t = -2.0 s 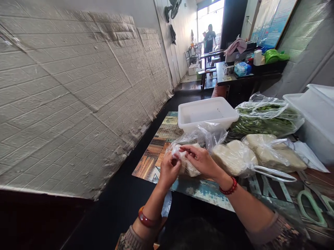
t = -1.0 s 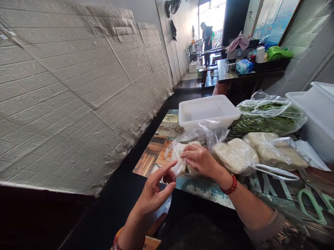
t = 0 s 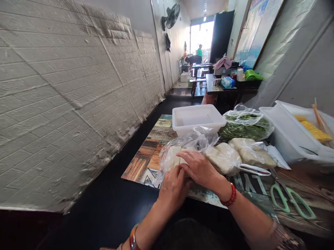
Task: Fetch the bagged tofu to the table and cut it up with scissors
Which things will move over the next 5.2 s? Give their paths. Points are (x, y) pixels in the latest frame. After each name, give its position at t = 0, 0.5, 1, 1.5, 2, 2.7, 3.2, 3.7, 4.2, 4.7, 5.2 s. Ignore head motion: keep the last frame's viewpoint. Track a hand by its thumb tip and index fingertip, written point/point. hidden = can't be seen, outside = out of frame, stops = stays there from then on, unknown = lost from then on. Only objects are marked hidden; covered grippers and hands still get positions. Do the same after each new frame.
white tofu block: (173, 158) (172, 161) (171, 146) (173, 146) (177, 143) (176, 147) (173, 148) (169, 147) (172, 148) (176, 167) (183, 163)
white tofu block: (187, 157) (188, 162) (177, 157) (181, 159) (182, 157) (183, 159) (179, 162) (176, 159) (177, 161) (192, 178) (196, 177)
clear plastic bag: (185, 147) (188, 146) (190, 147) (192, 145) (197, 145) (196, 141) (190, 145) (187, 144) (190, 144) (191, 145) (173, 149)
left hand: (187, 180)/(188, 169) (185, 186)/(187, 186) (167, 163)/(165, 158) (174, 164)/(171, 159) (175, 160)/(173, 155) (173, 162)/(172, 158) (163, 160)/(164, 161) (160, 155)/(161, 148) (167, 154)/(167, 146) (172, 149)/(169, 138) (151, 149)/(154, 150)
right hand: (185, 164)/(178, 156) (200, 167)/(196, 153) (196, 168)/(191, 162) (188, 166)/(190, 152) (189, 165)/(190, 154) (191, 168)/(194, 149) (198, 165)/(195, 165) (193, 164)/(190, 153) (184, 167)/(185, 154) (196, 171)/(197, 161) (202, 172)/(204, 165)

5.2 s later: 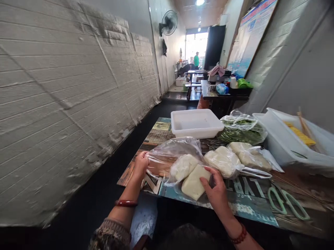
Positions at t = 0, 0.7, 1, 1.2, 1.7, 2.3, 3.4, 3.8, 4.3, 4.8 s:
white tofu block: (183, 167) (175, 173) (179, 164) (178, 160) (170, 159) (184, 149) stops
white tofu block: (196, 182) (190, 185) (192, 178) (190, 172) (184, 165) (198, 150) stops
clear plastic bag: (172, 153) (170, 154) (155, 164) (154, 167) (154, 167) (162, 163) (163, 153) (162, 154) (161, 150) (162, 153)
left hand: (149, 154)/(152, 155) (165, 143)/(167, 145) (152, 143)/(153, 146) (151, 152)/(150, 151) (149, 150)/(149, 155) (148, 152)/(152, 144) (181, 158)/(178, 154) (183, 159)/(183, 162) (175, 151)/(173, 152) unknown
right hand: (203, 177)/(205, 169) (195, 181)/(195, 169) (197, 173)/(200, 165) (195, 165)/(197, 158) (178, 165)/(174, 154) (179, 175)/(175, 172) unknown

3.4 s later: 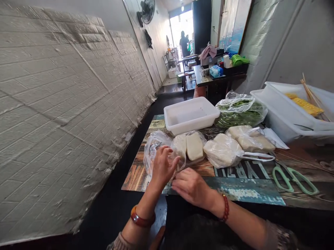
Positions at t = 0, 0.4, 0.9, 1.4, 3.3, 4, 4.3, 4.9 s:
green-handled scissors: (290, 177) (290, 177) (290, 177) (290, 177) outside (314, 198) (259, 217) (218, 230)
white paper tissue: (276, 138) (276, 138) (276, 138) (276, 138) (276, 131) (294, 175) (259, 194) (207, 201)
left hand: (176, 156)/(172, 152) (179, 156)/(179, 159) (169, 149)/(168, 150) unknown

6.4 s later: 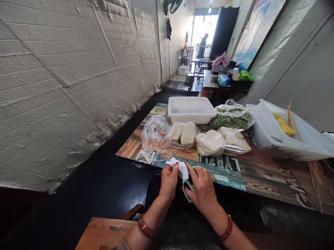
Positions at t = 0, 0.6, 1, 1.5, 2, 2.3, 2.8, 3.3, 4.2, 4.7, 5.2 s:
green-handled scissors: (187, 179) (212, 182) (196, 185) (195, 191) (195, 194) (192, 197) (196, 184) (216, 190) (249, 188) (198, 164) (183, 160)
white paper tissue: (170, 162) (159, 159) (188, 170) (184, 172) (183, 178) (178, 178) (183, 178) (178, 160) (273, 167) stops
right hand: (188, 185)/(187, 164) (206, 194)/(210, 172) (216, 187)/(188, 188) (212, 194)/(189, 199) (212, 197)/(189, 206) (205, 199)/(185, 209) (197, 190)/(197, 169) (216, 198)/(218, 178) (242, 189)/(243, 178) (192, 168)/(195, 155) (178, 161)/(179, 153)

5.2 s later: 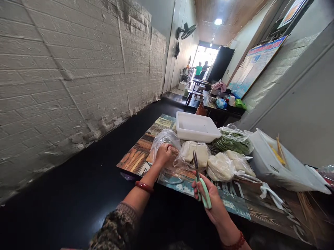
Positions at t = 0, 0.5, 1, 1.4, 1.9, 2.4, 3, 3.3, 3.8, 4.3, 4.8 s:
green-handled scissors: (200, 181) (207, 163) (207, 144) (200, 140) (204, 141) (201, 142) (205, 140) (199, 151) (198, 152) (196, 151) (199, 151)
left hand: (171, 147)/(174, 147) (177, 148)/(178, 148) (186, 139)/(185, 141) (186, 137)/(185, 136) (195, 156)/(193, 146) (187, 155)/(186, 142) (188, 158)/(187, 143) (190, 157)/(185, 142) (185, 157)/(183, 142) (189, 159)/(190, 142) (184, 157)/(189, 142)
right hand: (196, 182)/(194, 172) (207, 162)/(201, 157) (207, 149)/(206, 141) (201, 145)/(199, 137) (202, 143)/(202, 138) (201, 146)/(200, 140) (203, 146)/(204, 138) (199, 158)/(201, 148) (200, 159)/(199, 149) (197, 159)/(199, 148) (202, 160)/(201, 149)

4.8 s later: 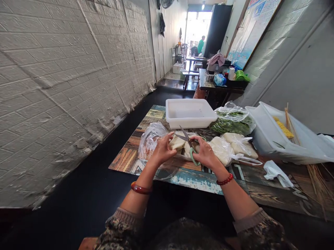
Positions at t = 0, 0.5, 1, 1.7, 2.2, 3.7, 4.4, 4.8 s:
white tofu block: (190, 147) (190, 147) (190, 147) (190, 147) (192, 149) (193, 151) (198, 151) (198, 151)
green-handled scissors: (189, 142) (196, 137) (212, 180) stops
left hand: (174, 150)/(177, 134) (181, 152)/(183, 137) (176, 154)/(177, 140) (172, 146)/(174, 139) (177, 133)/(177, 136) (183, 148)/(182, 141) (183, 146)/(179, 139) (183, 146)/(178, 140)
right hand: (194, 151)/(190, 139) (194, 147)/(198, 135) (211, 183)/(204, 171) (189, 138)/(183, 140) (187, 134)/(186, 139) (188, 152)/(182, 136) (188, 147)/(183, 140) (189, 148)/(185, 141)

